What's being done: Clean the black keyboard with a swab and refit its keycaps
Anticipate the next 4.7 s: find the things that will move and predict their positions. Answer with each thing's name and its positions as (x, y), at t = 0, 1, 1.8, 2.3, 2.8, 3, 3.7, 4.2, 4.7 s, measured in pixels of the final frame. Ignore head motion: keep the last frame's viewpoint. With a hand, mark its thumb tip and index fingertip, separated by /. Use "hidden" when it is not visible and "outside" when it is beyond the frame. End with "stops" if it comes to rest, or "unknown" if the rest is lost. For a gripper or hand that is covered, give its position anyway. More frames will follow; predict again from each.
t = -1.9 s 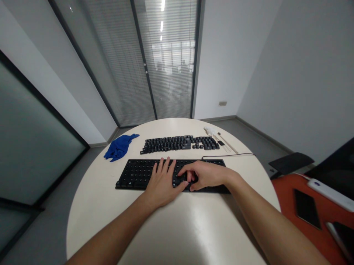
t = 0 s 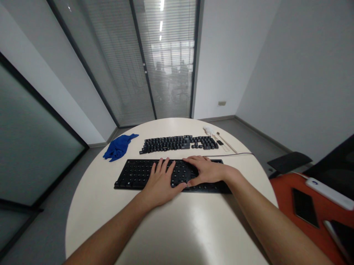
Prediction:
black wired keyboard: (172, 175) (172, 175) (172, 175) (172, 175) (172, 175) (170, 175) (165, 174) stops
small black keycap: (193, 147) (193, 147) (193, 147) (192, 147) (192, 151) (191, 152) (185, 180) stops
left hand: (185, 183)/(175, 162) (185, 183)/(175, 162) (185, 183)/(178, 161) (185, 184)/(178, 162) (186, 187)/(180, 162) (186, 189)/(181, 164) (181, 189)/(174, 163) stops
right hand: (189, 187)/(183, 160) (189, 187)/(182, 159) (189, 158)/(186, 154) (196, 153)/(191, 143) (195, 153)/(191, 151) (194, 153)/(191, 152) (187, 185)/(184, 181) stops

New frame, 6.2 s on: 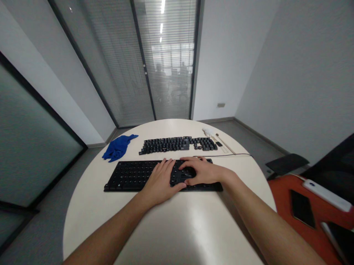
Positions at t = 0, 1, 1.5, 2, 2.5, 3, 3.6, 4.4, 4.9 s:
small black keycap: (196, 148) (196, 148) (196, 148) (196, 148) (196, 148) (194, 150) (189, 157) (188, 184) (187, 184)
right hand: (186, 185)/(180, 170) (187, 186)/(179, 170) (187, 187)/(178, 169) (188, 188)/(178, 169) (194, 152)/(191, 149) (196, 152)/(193, 148) (190, 159)/(188, 158) (190, 189)/(191, 180) (191, 177)/(183, 164)

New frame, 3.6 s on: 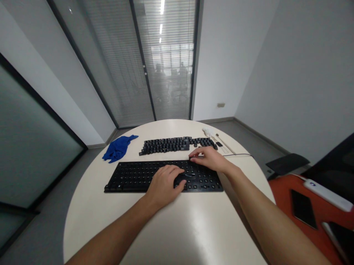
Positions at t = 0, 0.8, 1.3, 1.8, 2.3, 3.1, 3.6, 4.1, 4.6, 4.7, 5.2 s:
small black keycap: (190, 158) (189, 184) (188, 185) hidden hidden hidden hidden hidden hidden hidden hidden
left hand: (183, 180)/(185, 172) (190, 187)/(190, 186) (188, 188)/(190, 185) (187, 188)/(188, 185) (185, 190)/(188, 190) (184, 185)/(186, 186) (184, 187)/(187, 187) (185, 186)/(186, 185) (185, 183)/(187, 182) (185, 183)/(187, 182) (185, 181)/(187, 179)
right hand: (191, 159)/(189, 158) (191, 190)/(192, 181) (193, 177)/(184, 165) (205, 159)/(204, 162) (199, 165)/(208, 165) (197, 155)/(202, 157) (202, 159)/(203, 151) (210, 176)/(205, 163) (220, 199)/(217, 202) (218, 199)/(215, 203) (201, 163)/(197, 163)

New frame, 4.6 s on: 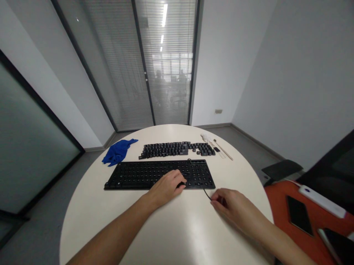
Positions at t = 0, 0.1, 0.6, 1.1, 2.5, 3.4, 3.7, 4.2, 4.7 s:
right hand: (216, 200)/(214, 204) (215, 200)/(212, 204) (198, 166)/(195, 166) (193, 167)/(188, 166) (186, 165)/(186, 163) (192, 173)/(186, 165) (208, 185)/(201, 172) (188, 166)/(183, 167) (186, 161)/(181, 162)

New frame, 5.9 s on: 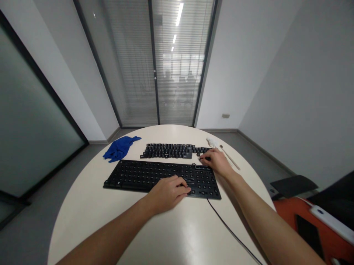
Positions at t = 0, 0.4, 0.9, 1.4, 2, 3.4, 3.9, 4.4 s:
small black keycap: (200, 159) (200, 160) (193, 186) (189, 190) stops
right hand: (202, 159)/(200, 158) (201, 160)/(199, 159) (194, 189)/(191, 186) (190, 192)/(187, 190) (192, 192)/(191, 192) (191, 183)/(186, 175) (190, 187)/(186, 169) (191, 188)/(186, 170)

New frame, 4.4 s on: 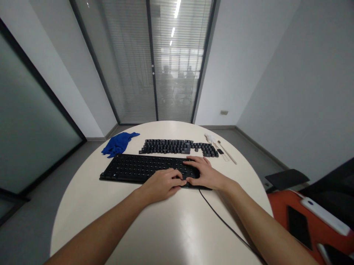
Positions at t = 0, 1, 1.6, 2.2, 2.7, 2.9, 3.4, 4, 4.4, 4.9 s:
wide black keycap: (207, 155) (207, 155) (208, 155) (198, 168) (195, 178) (195, 179) (195, 180) (195, 182) stops
left hand: (180, 187)/(185, 184) (181, 187)/(187, 184) (181, 187)/(187, 184) (181, 187)/(187, 184) (181, 187)/(187, 184) (180, 187)/(186, 184) (181, 186)/(187, 184) (181, 186)/(186, 184) (185, 189)/(196, 183) (186, 188)/(197, 184)
right hand: (188, 180)/(183, 163) (212, 156)/(208, 152) (209, 157)/(206, 155) (200, 170)/(196, 166) (198, 182)/(193, 178) (198, 184)/(193, 179) (197, 185)/(192, 180) (198, 187)/(193, 182) (197, 189)/(195, 182) (202, 183)/(193, 163)

